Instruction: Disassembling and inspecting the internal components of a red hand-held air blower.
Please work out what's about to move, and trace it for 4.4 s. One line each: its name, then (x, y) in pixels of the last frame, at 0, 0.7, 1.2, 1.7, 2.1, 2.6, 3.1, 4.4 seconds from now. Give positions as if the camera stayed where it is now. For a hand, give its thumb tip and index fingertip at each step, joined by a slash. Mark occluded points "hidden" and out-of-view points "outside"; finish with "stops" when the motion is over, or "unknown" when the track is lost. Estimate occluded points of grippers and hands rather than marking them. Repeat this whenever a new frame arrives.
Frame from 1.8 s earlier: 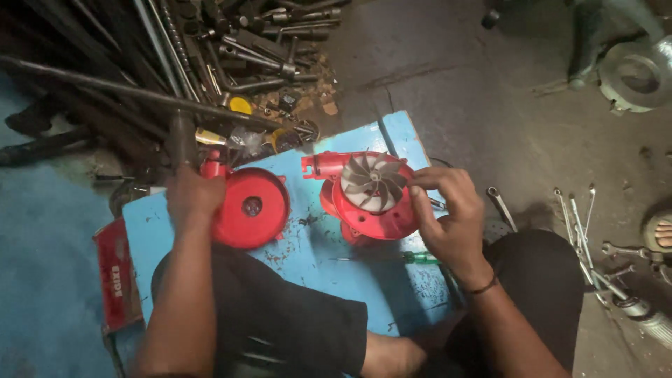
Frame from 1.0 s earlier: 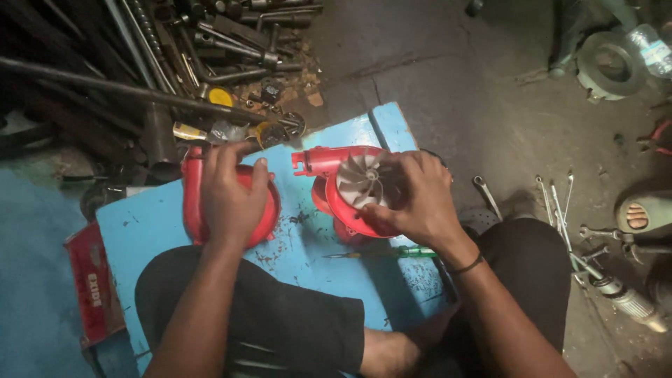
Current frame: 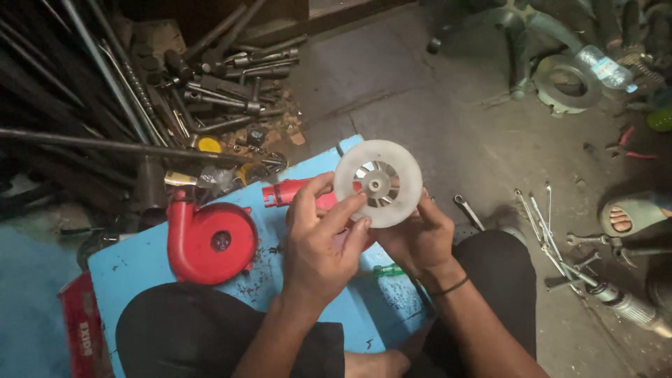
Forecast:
white plastic impeller fan: (377, 185) (340, 204) (312, 205) (313, 212) (269, 204) (212, 229) (227, 237) (219, 248)
red air blower body: (320, 198) (320, 198) (320, 198) (320, 198) (320, 198) (320, 198) (336, 222) (339, 224)
left hand: (366, 223)/(361, 193) (327, 214)/(332, 191) (300, 205)/(311, 190) (297, 204)/(314, 190) (246, 200)/(263, 186) (216, 229)/(210, 216) (228, 236)/(225, 222) (319, 243)/(322, 224)
right hand: (421, 186)/(378, 172) (342, 247)/(378, 171) (397, 211)/(401, 176) (384, 213)/(379, 191) (392, 207)/(385, 189) (392, 202)/(387, 188) (388, 203)/(385, 193) (384, 219)/(381, 204)

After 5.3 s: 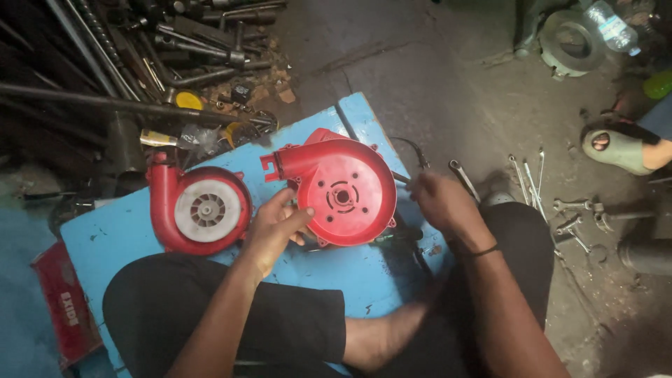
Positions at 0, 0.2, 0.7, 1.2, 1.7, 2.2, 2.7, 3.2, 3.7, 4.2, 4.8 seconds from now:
green screwdriver handle: hidden hidden (427, 241) (473, 161) (428, 171) (513, 145) (418, 200) (375, 209) (362, 211) (391, 232) (412, 211)
yellow-sleeved screwdriver shaft: hidden hidden (362, 272) (446, 239) (385, 213) (365, 214) (267, 197) (262, 186) (287, 180) (291, 166) (311, 167)
left hand: (311, 210)/(313, 198) (299, 197)/(306, 197) (270, 192)/(284, 212) (222, 179)/(242, 193) (402, 208)/(388, 198) (388, 196)/(366, 215) (182, 163)/(229, 177) (165, 166)/(221, 177) (211, 150)/(265, 170) (230, 134)/(278, 171) (253, 138)/(302, 148)
right hand: (417, 185)/(411, 186) (403, 233)/(393, 221) (430, 259)/(418, 245) (489, 154)/(465, 166) (428, 172)/(399, 178) (480, 150)/(456, 150) (388, 206)/(380, 190) (365, 209)/(365, 202) (358, 210)/(364, 208) (375, 200)/(359, 213) (411, 184)/(381, 185)

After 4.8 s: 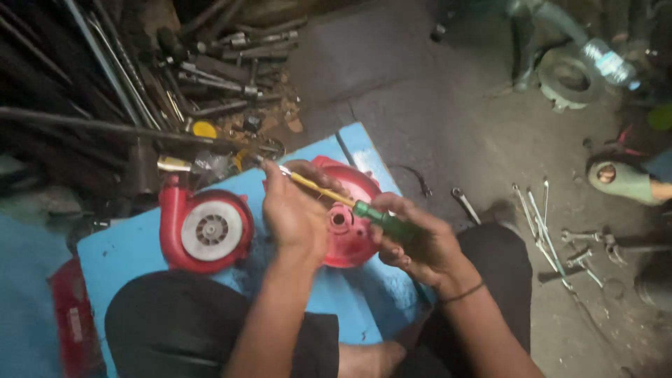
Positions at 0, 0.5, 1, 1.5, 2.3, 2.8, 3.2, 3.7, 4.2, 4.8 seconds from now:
green screwdriver handle: (388, 223) (501, 162) (424, 192) (362, 204) (347, 196) (353, 191) (370, 182) (363, 204) (361, 210) (352, 222)
yellow-sleeved screwdriver shaft: (313, 186) (408, 182) (364, 219) (338, 224) hidden hidden hidden hidden hidden hidden
left hand: (262, 160)/(306, 169) (287, 210)/(290, 209) (312, 217)/(313, 217) (318, 221)/(309, 214) stops
right hand: (407, 203)/(379, 203) (489, 174)/(483, 152) (412, 206)/(411, 184) (340, 222)/(360, 199) (339, 225)/(338, 199) (343, 221)/(343, 208) (345, 214)/(353, 202) (342, 226)/(346, 216) (342, 232)/(341, 218) (341, 235)/(340, 222)

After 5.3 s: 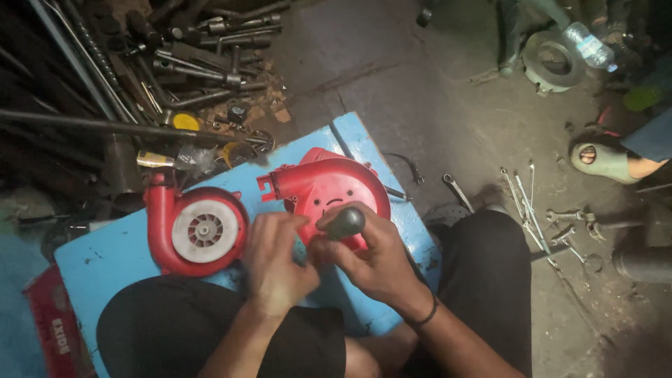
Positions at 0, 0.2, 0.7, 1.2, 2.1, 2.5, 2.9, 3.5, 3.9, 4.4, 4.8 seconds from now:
red air blower body: (332, 204) (332, 204) (332, 204) (332, 204) (332, 204) (330, 207) (338, 212) (339, 215) (337, 210) stops
green screwdriver handle: (344, 223) (340, 229) (348, 225) (349, 215) (348, 211) (377, 198) (399, 198) (480, 143) (458, 147) (468, 141) (471, 140)
yellow-sleeved screwdriver shaft: hidden hidden hidden hidden hidden (335, 230) (343, 230) (391, 206) (382, 208) (386, 196) (390, 194)
left hand: (312, 250)/(306, 217) (327, 252)/(328, 222) (329, 242)/(326, 231) (330, 242)/(332, 217) (329, 241)/(329, 221) (331, 241)/(309, 209) (311, 229)/(288, 218) (313, 234)/(300, 244) (337, 249)/(332, 241) (278, 255)/(274, 251) (264, 240)/(258, 236)
right hand: (329, 243)/(325, 230) (325, 244)/(322, 236) (323, 247)/(325, 230) (326, 242)/(326, 226) (331, 235)/(329, 215) (349, 226)/(346, 196) (361, 228)/(355, 195) (424, 187)/(427, 156) (411, 184)/(412, 159) (416, 176)/(420, 151) (417, 175)/(423, 150)

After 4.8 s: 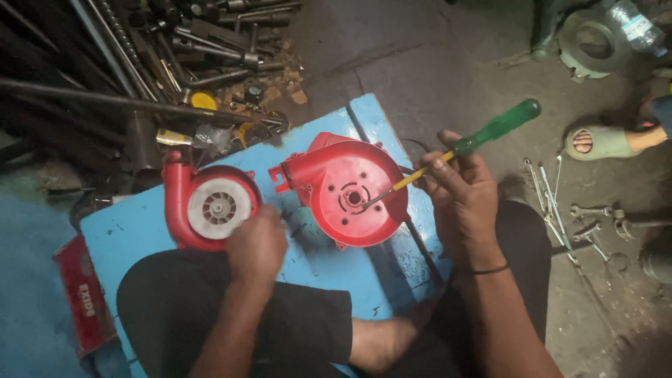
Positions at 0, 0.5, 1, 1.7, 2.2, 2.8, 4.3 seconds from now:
green screwdriver handle: (498, 126) (495, 143) (441, 129) (414, 129) (405, 134) (406, 116) (399, 116)
yellow-sleeved screwdriver shaft: (407, 181) (399, 172) (380, 168) (372, 168) hidden hidden hidden
left hand: (278, 222)/(272, 219) (274, 198)/(270, 198) (288, 198)/(283, 199) (323, 202)/(317, 189) (367, 170)/(372, 158) (370, 179)/(376, 166) (371, 175)/(365, 167)
right hand: (438, 162)/(445, 136) (427, 164)/(442, 139) (396, 155)/(410, 134) (379, 155)/(388, 147) (380, 155)/(383, 147) (385, 121)/(384, 120) (363, 125)/(407, 107)

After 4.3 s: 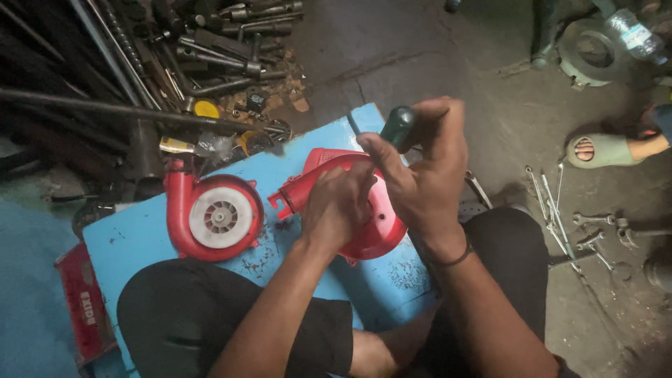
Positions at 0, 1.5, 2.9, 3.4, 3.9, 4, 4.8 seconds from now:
green screwdriver handle: (397, 128) (392, 127) (405, 147) (398, 145) (397, 146) (396, 143) (400, 141)
right hand: (362, 136)/(405, 119) (368, 148)/(383, 105) (366, 175)/(366, 139) (364, 178)/(361, 152) (366, 177)/(362, 155) (367, 174)/(367, 148) (368, 170)/(368, 153)

